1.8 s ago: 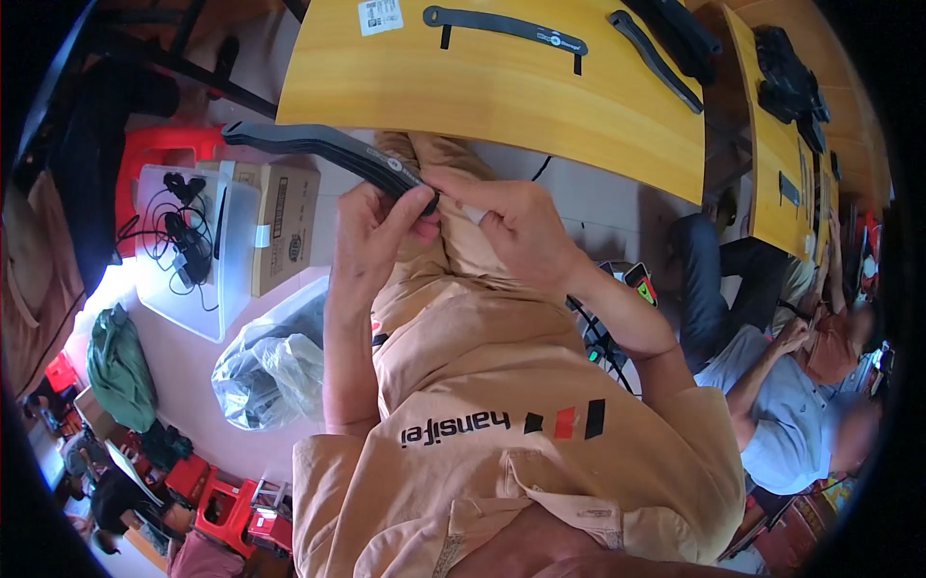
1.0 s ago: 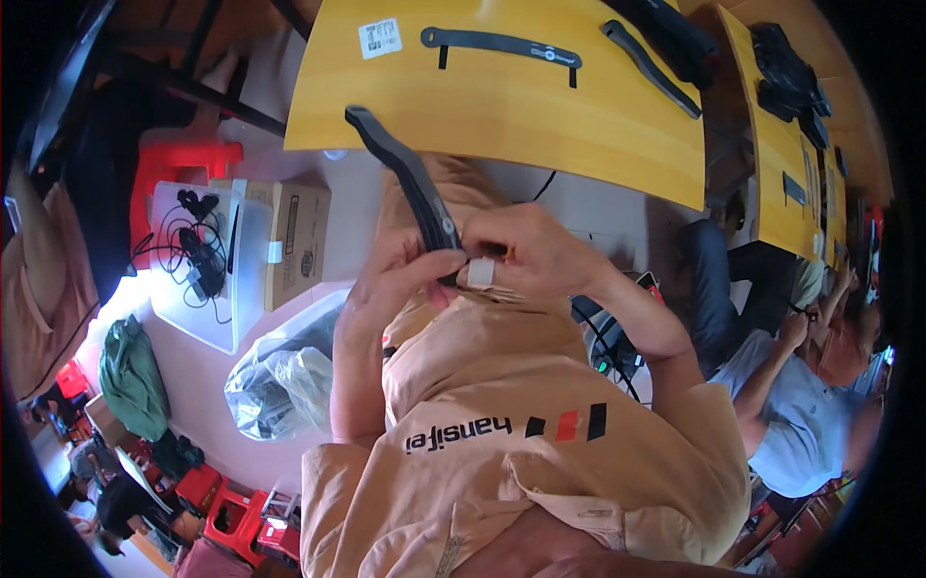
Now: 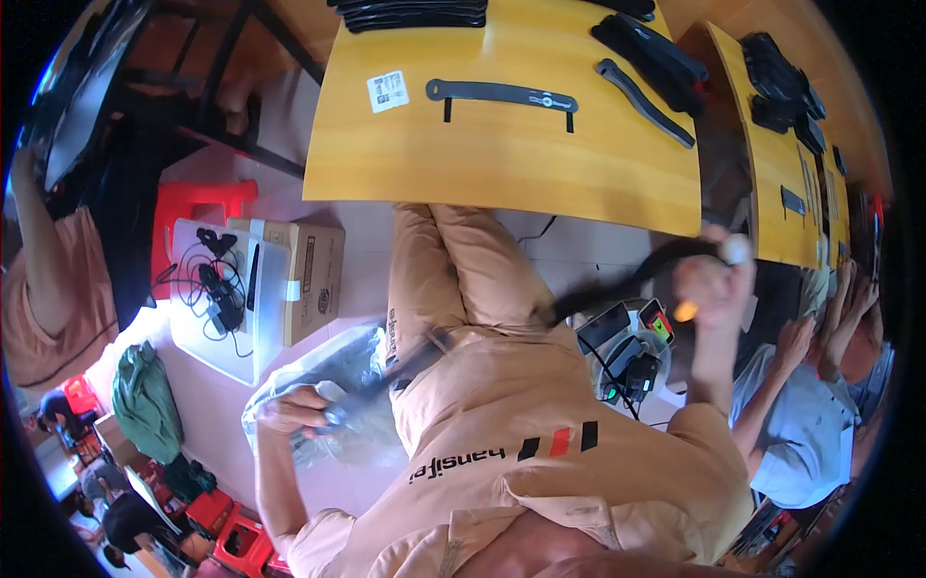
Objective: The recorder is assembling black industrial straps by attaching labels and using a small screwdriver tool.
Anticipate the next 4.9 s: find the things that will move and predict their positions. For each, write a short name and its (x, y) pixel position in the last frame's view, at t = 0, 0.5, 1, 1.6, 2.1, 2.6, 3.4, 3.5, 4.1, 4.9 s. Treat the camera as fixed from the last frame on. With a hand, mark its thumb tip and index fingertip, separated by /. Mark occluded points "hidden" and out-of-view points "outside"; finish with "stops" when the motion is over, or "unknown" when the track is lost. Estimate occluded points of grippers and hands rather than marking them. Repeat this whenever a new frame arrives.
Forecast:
bundle of black straps: (388, 380) (340, 163) (383, 125) (353, 112) stops
black strap with white logo: (625, 283) (602, 253) (607, 240) (648, 232) (474, 273) (477, 266) (502, 111) stops
small orange-handled screwdriver: (687, 308) (674, 295) (679, 290) (712, 287) (581, 335) (586, 243) (609, 125) (608, 124) (599, 123) (596, 121)
left hand: (320, 414)/(323, 422) (352, 227)/(362, 214) (383, 170)/(377, 173) (366, 171)/(365, 176) (528, 267)/(541, 265) (516, 244)/(522, 235) (430, 104)/(432, 101) (431, 102)/(431, 99) (422, 98)/(422, 96) (423, 98)/(422, 95)
right hand: (730, 233)/(716, 241) (661, 317)/(673, 313) (655, 295)/(664, 286) (683, 284)/(690, 279) (588, 304)/(577, 291) (552, 251)/(550, 241) (583, 126)/(582, 122) (582, 125)/(581, 121) (578, 122)/(575, 118) (577, 123)/(580, 114)

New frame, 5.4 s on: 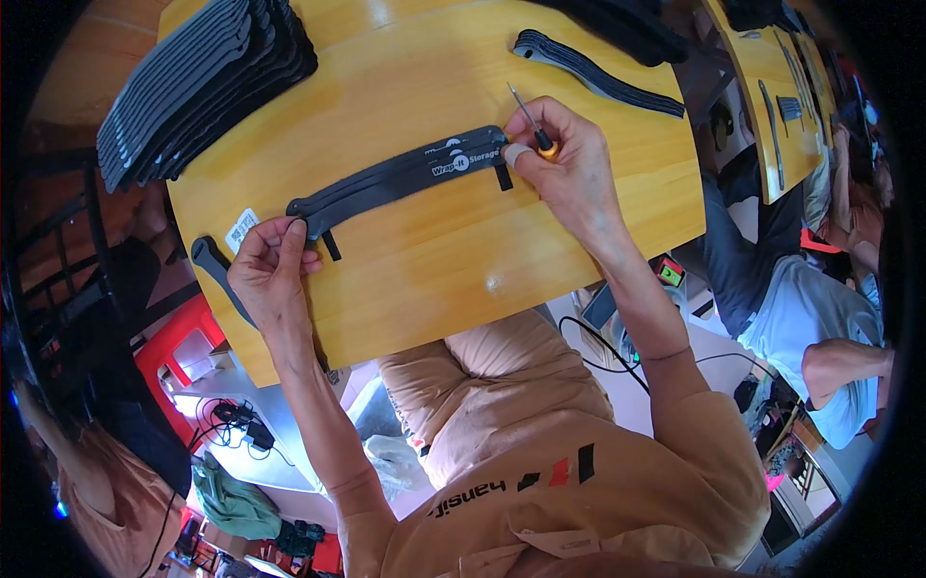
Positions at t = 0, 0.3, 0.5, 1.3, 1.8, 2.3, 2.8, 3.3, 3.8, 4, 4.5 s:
small orange-handled screwdriver: (538, 134) (540, 134) (540, 136) (536, 135) (534, 136) (533, 137) (531, 139) (518, 136) (514, 118) (570, 121) (562, 130)
left hand: (297, 223)/(295, 219) (296, 222)/(293, 217) (295, 224)/(292, 218) (296, 222)/(293, 219) (296, 221)/(295, 218) (298, 221)/(296, 218) (298, 220)/(296, 217) (299, 215)/(293, 214) (296, 207)/(290, 206) (331, 213)/(300, 194) (500, 217)/(443, 148)
right hand: (514, 149)/(515, 135) (513, 148)/(517, 135) (512, 147)/(516, 134) (512, 146)/(516, 137) (513, 145)/(515, 134) (514, 148)/(516, 136) (512, 148)/(516, 136) (509, 144)/(510, 135) (509, 132)/(508, 130) (560, 131)/(557, 124) (567, 141)/(573, 131)

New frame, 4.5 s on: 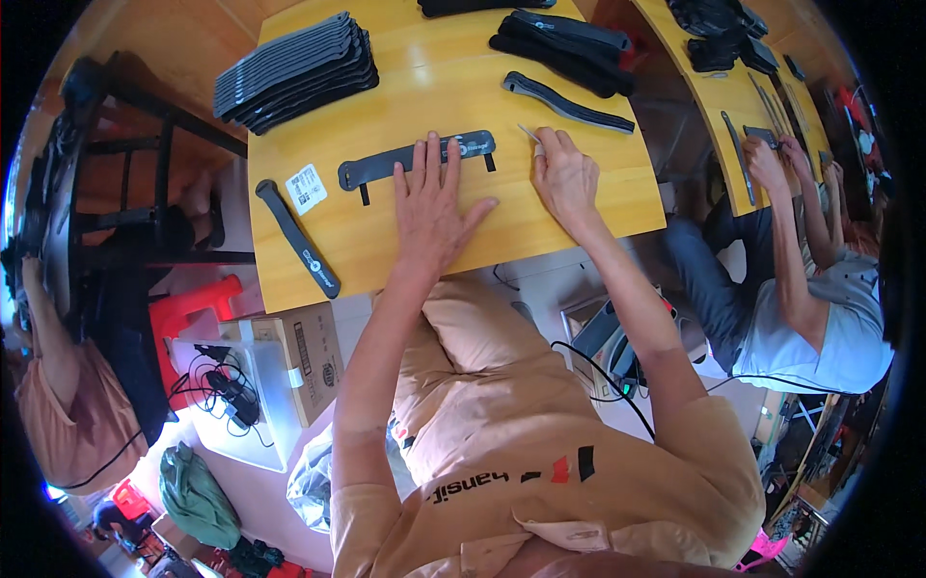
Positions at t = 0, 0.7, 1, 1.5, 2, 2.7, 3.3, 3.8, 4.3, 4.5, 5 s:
bundle of black straps: (295, 238) (291, 234) (287, 275) (334, 328) (327, 339) (303, 353) (308, 363) (306, 373) (304, 345) (307, 344) (328, 323)
small orange-handled screwdriver: (535, 142) (531, 133) (534, 131) (499, 226) (440, 371) (442, 354) (437, 339) hidden hidden hidden hidden
left hand: (487, 198)/(450, 143) (319, 265)/(294, 271) (301, 298)/(312, 293) (342, 343)/(367, 321) (360, 349)/(375, 327) (373, 354)/(365, 330) (380, 347)/(365, 331) (377, 346)/(357, 333) (390, 341)/(394, 329) (393, 338)/(398, 328) (390, 335)/(410, 333)
right hand: (540, 150)/(543, 142) (541, 140)/(541, 134) (541, 140)/(545, 135) (460, 322)/(426, 302) (466, 362)/(411, 358) (465, 352)/(417, 342) (458, 346)/(416, 329) (456, 340)/(404, 327) (448, 347)/(398, 333) (455, 340)/(396, 328) (455, 341)/(410, 330)

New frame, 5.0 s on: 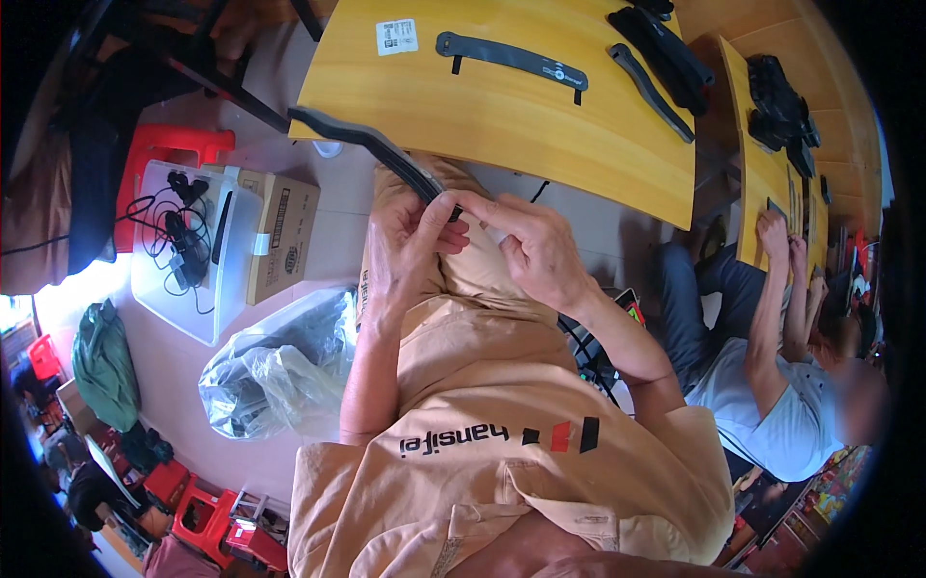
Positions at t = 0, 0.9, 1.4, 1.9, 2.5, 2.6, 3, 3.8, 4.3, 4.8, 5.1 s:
bundle of black straps: (383, 150) (380, 147) (395, 158) (456, 190) (415, 316) (330, 261) (339, 82) (347, 79) stops
black strap with white logo: hidden hidden hidden hidden (672, 240) (742, 182) (650, 179) (585, 165) (498, 164) (513, 142) (520, 98)
small orange-handled screwdriver: hidden hidden (526, 226) (520, 263) (711, 257) (731, 253) (746, 242) (606, 279) (594, 230) (629, 186) (631, 133)
left hand: (444, 193)/(456, 205) (449, 201)/(458, 213) (433, 209)/(446, 224) (466, 272)/(475, 286) (311, 362)/(305, 375) (270, 342)/(268, 362) (320, 131)/(332, 164) (453, 207)/(473, 239) (529, 181)/(542, 186) (446, 111)/(455, 111) (442, 76)/(441, 75)
right hand: (504, 229)/(467, 196) (505, 226)/(465, 187) (493, 227)/(472, 202) (494, 286)/(495, 284) (774, 208)/(763, 237) (794, 219)/(779, 247) (741, 263)/(729, 267) (615, 275)/(631, 266) (567, 224)/(575, 210) (592, 180)/(592, 174) (603, 128)/(598, 127)

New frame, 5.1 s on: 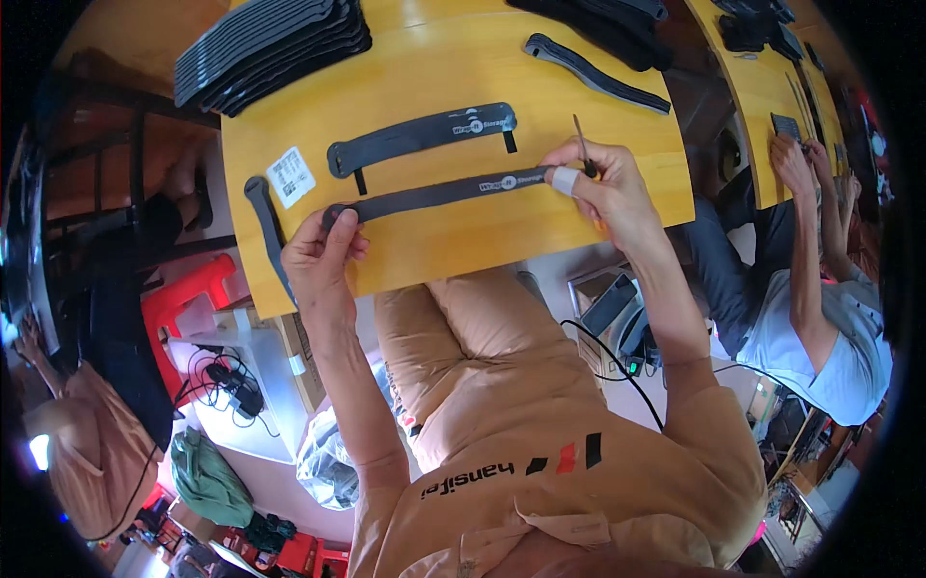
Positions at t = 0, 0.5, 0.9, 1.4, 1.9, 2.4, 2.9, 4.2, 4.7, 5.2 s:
black strap with white logo: (438, 194) (424, 152) (424, 149) (426, 150) (426, 149) (427, 150) (427, 151) (424, 147) (420, 141) (424, 134)
small orange-handled screwdriver: (587, 165) (553, 126) (550, 125) (549, 125) (550, 124) (549, 124) (548, 124) (541, 123) (528, 109) (524, 98)
left hand: (348, 213)/(348, 207) (338, 177)/(335, 172) stops
right hand: (550, 176)/(545, 173) (524, 136)/(520, 127) (525, 133)/(523, 126) stops

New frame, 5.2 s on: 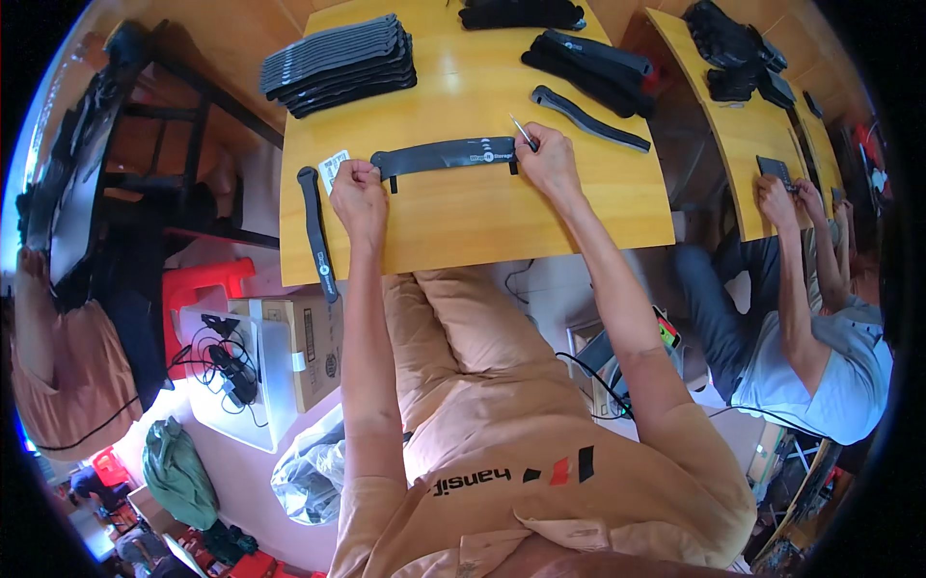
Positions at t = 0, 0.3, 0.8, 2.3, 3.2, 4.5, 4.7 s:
bundle of black straps: (315, 234) (315, 234) (315, 234) (317, 221) (344, 303) (307, 321) (301, 324)
small orange-handled screwdriver: (528, 139) (546, 131) (551, 135) (557, 135) (454, 305) (431, 346) (430, 342)
left hand: (375, 170)/(372, 171) (464, 184)/(444, 151) (518, 217)/(490, 169) (332, 229)/(307, 233) (382, 311)/(391, 296) unknown
right hand: (524, 143)/(525, 145) (530, 136)/(525, 141) (531, 137)/(526, 140) (534, 137)/(528, 137) (423, 324)/(416, 306) (463, 345)/(397, 329) (457, 342)/(396, 324)

